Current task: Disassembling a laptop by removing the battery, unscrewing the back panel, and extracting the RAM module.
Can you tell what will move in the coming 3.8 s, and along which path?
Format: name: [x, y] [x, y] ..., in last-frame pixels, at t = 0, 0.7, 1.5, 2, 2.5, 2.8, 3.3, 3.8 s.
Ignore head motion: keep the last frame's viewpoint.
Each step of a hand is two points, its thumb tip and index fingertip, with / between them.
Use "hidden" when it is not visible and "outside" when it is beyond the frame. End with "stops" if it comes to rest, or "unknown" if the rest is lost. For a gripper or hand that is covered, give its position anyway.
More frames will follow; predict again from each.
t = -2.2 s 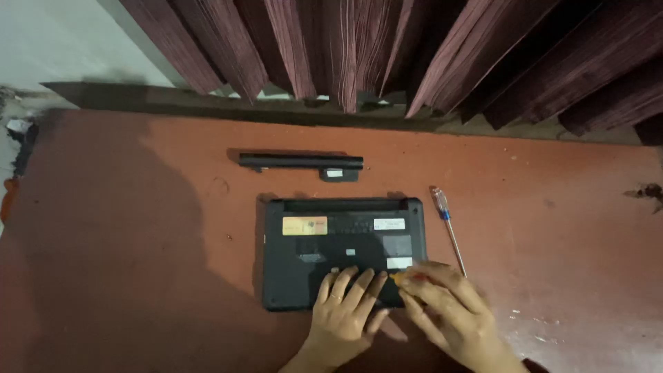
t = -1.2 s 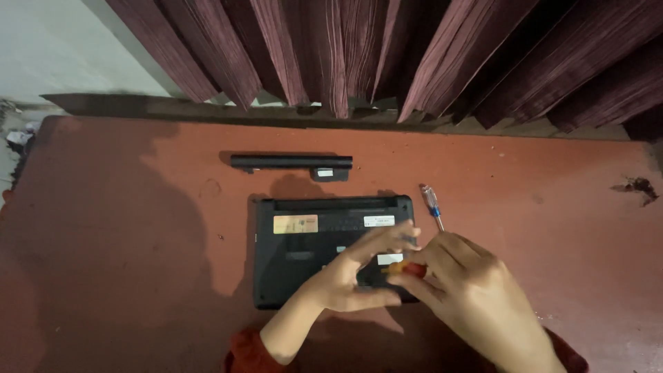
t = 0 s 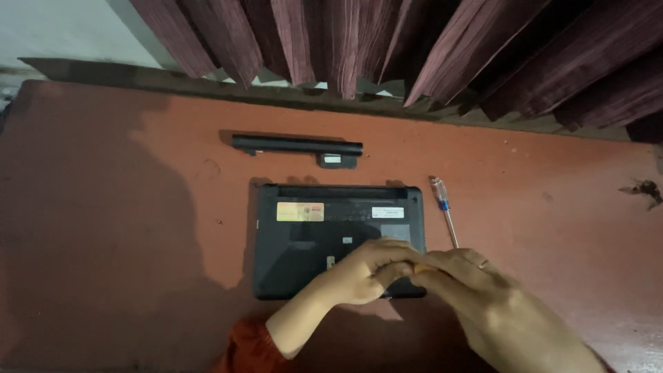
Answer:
yellow screwdriver with red cap: [418, 269] [399, 290] [346, 275] [345, 268] [343, 260] [342, 255] [347, 269] [487, 256]
left hand: [408, 269]/[433, 264] [338, 303]/[332, 274] [322, 279]/[327, 252] [345, 259]/[353, 267] [327, 264]/[359, 246] [345, 290]/[356, 244] [334, 260]/[357, 260] [371, 298]/[368, 271]
right hand: [450, 293]/[412, 275] [383, 293]/[405, 278] [349, 297]/[350, 264] [382, 278]/[320, 263] [352, 300]/[311, 243] [327, 266]/[353, 243] [345, 280]/[324, 250] [515, 211]/[504, 210]

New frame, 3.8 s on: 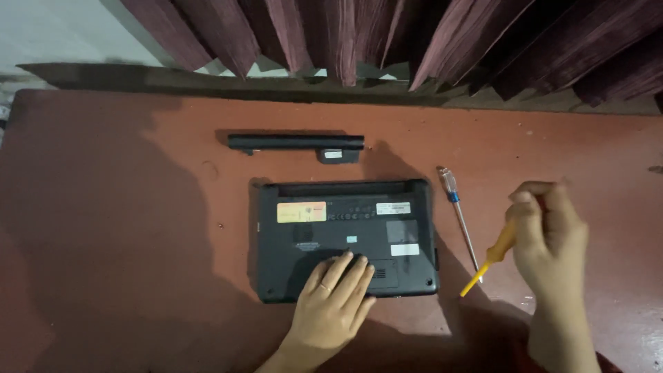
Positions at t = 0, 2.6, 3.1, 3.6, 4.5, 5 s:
yellow screwdriver with red cap: [497, 252] hidden [446, 299] [521, 293] [538, 280] [542, 285]
small black screw: hidden [382, 276] [381, 277] hidden hidden [428, 261]
left hand: [376, 297]/[372, 269] [374, 263]/[384, 263] [366, 266]/[375, 259] [306, 243]/[307, 239] [334, 261]/[327, 238] [424, 255]/[426, 256]

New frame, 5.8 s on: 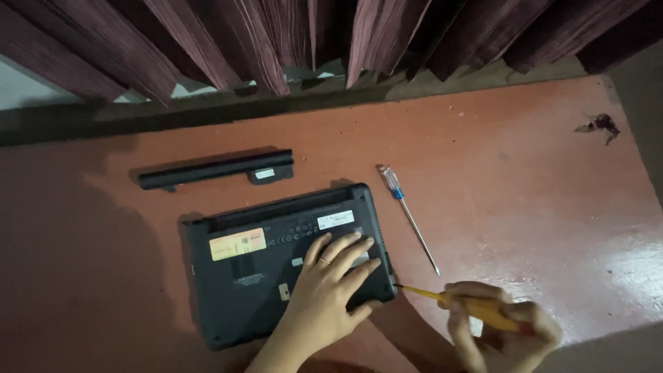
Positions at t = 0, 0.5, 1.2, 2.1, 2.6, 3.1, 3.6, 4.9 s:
yellow screwdriver with red cap: [474, 307] [424, 308] [420, 313] [407, 304] [413, 305] [419, 317] [417, 303] [402, 306]
small black screw: [396, 285] [381, 288] hidden hidden hidden hidden hidden hidden
left hand: [379, 299]/[377, 263] [380, 302]/[372, 251] [413, 317]/[421, 297] [412, 335]/[423, 264] [405, 315]/[431, 271] [402, 321]/[430, 285] [401, 296]/[429, 286] [160, 304]/[146, 288]
right hand: [456, 303]/[509, 317] [410, 309]/[422, 326] [406, 331]/[418, 285] [412, 337]/[413, 300] [434, 339]/[418, 301] [439, 348]/[410, 296] [445, 341]/[406, 308] [418, 339]/[393, 310]

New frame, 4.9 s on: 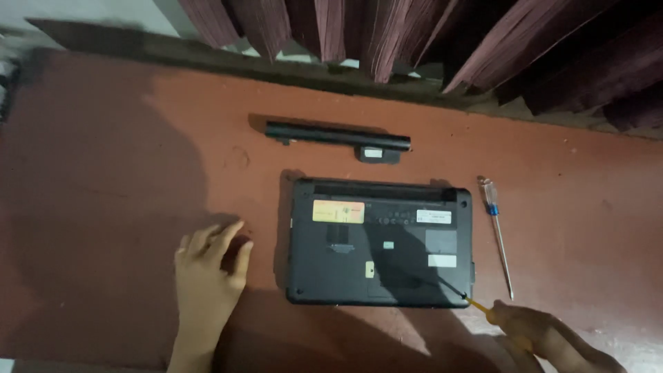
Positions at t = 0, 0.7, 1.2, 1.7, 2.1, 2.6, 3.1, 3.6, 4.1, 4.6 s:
yellow screwdriver with red cap: [495, 316] [506, 317] [488, 324] [447, 319] [419, 316] [352, 328] [305, 315] [262, 313] [265, 320] [275, 328]
small black screw: [249, 230] hidden hidden [381, 303] [365, 296] [289, 310] [264, 299] hidden hidden hidden
left hand: [248, 245]/[239, 227] [256, 249]/[259, 250] [364, 275]/[370, 278] [367, 285]/[375, 291] [354, 289]/[365, 278] [281, 297]/[278, 266] [282, 300]/[280, 268] [270, 297]/[278, 266] [255, 321]/[298, 277] [279, 325]/[296, 312]
right hand: [507, 351]/[485, 317] [510, 319]/[515, 319] [507, 334]/[485, 320] unknown

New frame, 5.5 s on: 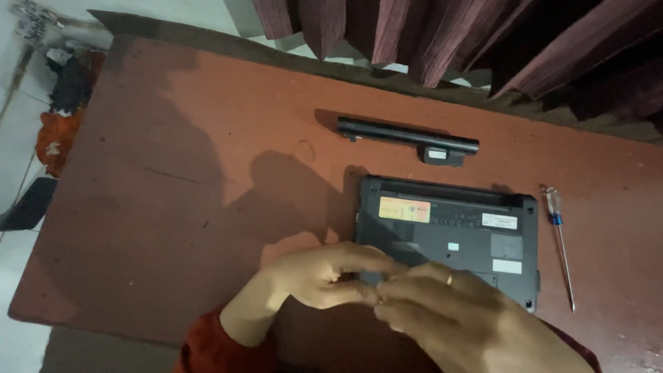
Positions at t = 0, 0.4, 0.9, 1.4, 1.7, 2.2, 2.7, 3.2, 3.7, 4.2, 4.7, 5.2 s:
yellow screwdriver with red cap: [381, 299] [389, 302] [379, 313] [392, 300] [392, 333] [380, 315] [371, 320] [367, 298] [491, 294] [600, 290] [554, 290] [518, 290]
left hand: [375, 305]/[405, 288] [385, 307]/[404, 288] [376, 326]/[397, 300] [374, 335]/[409, 284] [380, 312]/[393, 309] [385, 328]/[398, 305] [374, 337]/[401, 297] [372, 315]/[409, 289] [364, 309]/[383, 292] [297, 162]/[291, 150] [292, 158]/[281, 142] [342, 147]/[330, 114]
right hand: [391, 354]/[375, 309] [378, 350]/[376, 280] [350, 334]/[396, 290] [380, 320]/[400, 294] outside/[365, 290] [347, 347]/[403, 313] [350, 346]/[399, 327] [370, 362]/[362, 336] [343, 326]/[348, 311] [654, 252]/[640, 232] [540, 244]/[558, 220] [502, 185]/[516, 145]

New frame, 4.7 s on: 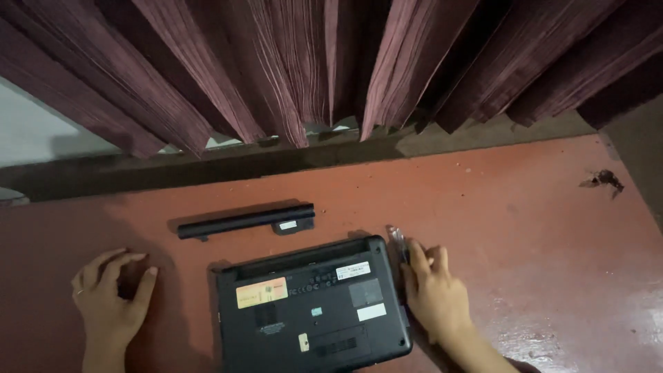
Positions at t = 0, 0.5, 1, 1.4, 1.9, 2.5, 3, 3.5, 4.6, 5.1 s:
yellow screwdriver with red cap: [437, 305] [417, 304] stops
black laptop battery: [251, 221] [251, 221] [298, 239] [288, 246] [286, 245] [290, 246] [295, 251] [295, 262] [302, 269] [279, 287]
left hand: [152, 272]/[138, 259] [186, 250]/[172, 221] [235, 257]/[238, 241] [220, 256]/[241, 248] [217, 251]/[243, 243] [209, 259]/[237, 239] [202, 276]/[241, 252] [217, 270]/[241, 257] [239, 285]/[258, 269] [246, 332]/[237, 311]
right hand: [406, 269]/[414, 241] [332, 238]/[334, 198] [356, 240]/[347, 219] [345, 232]/[337, 225] [347, 233]/[342, 233] [363, 226]/[347, 220] [377, 237]/[354, 227] [357, 245]/[358, 241] [354, 253]/[364, 258] [297, 293]/[323, 266]

